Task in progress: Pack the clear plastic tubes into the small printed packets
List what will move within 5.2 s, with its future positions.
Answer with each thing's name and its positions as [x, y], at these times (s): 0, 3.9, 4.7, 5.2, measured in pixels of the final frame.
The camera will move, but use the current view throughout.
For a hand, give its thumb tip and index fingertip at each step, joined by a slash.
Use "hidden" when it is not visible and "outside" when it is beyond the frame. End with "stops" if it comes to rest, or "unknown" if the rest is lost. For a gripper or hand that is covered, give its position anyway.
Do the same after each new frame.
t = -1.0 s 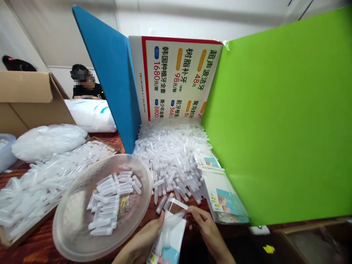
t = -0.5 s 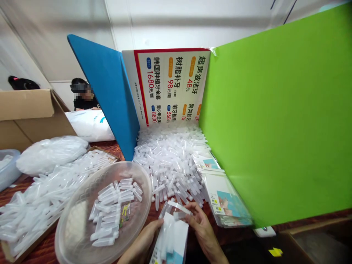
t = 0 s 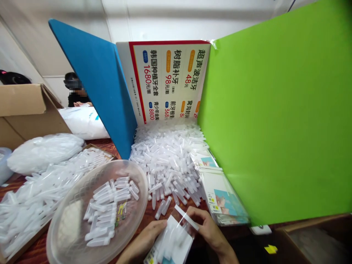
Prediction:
small printed packet: [222, 194] [159, 241] [142, 257] [145, 262]
left hand: [169, 221]/[176, 234] [152, 259]/[156, 256] [141, 246]/[150, 241] [144, 240]/[153, 242]
right hand: [185, 221]/[185, 223] [173, 211]/[172, 206] [156, 212]/[152, 214] [163, 227]/[154, 232]

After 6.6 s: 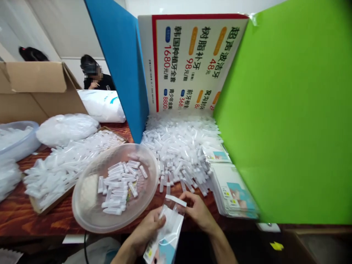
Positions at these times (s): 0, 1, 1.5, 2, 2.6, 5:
small printed packet: [234, 189] [234, 189] [236, 195] [174, 194] hidden hidden

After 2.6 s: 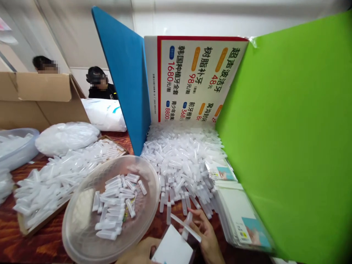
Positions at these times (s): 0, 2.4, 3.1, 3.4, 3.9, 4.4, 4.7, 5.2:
small printed packet: [243, 217] [243, 217] [243, 217] [243, 217] [241, 214] [197, 221] [167, 236] [173, 257]
clear plastic tube: hidden hidden hidden hidden hidden hidden [195, 214] [185, 237]
right hand: [189, 221]/[189, 210] [166, 198]/[171, 195] outside unknown

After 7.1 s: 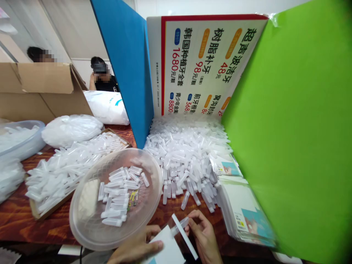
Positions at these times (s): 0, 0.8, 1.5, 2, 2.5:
small printed packet: [167, 249] [164, 240] [162, 225] [159, 234] [155, 243]
left hand: [164, 245]/[165, 247] [166, 242]/[168, 235] unknown
right hand: [188, 218]/[189, 219] [168, 223]/[169, 230] [166, 217]/[167, 212] [137, 182]/[136, 183] [165, 188]/[159, 181]

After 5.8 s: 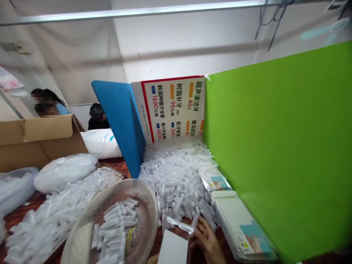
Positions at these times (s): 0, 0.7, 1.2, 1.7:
small printed packet: hidden [170, 236] [164, 236] [158, 237]
clear plastic tube: [194, 224] [174, 247] hidden hidden
right hand: [197, 225]/[193, 214] [179, 236]/[176, 240] [190, 213]/[188, 211] [174, 235]/[177, 239]

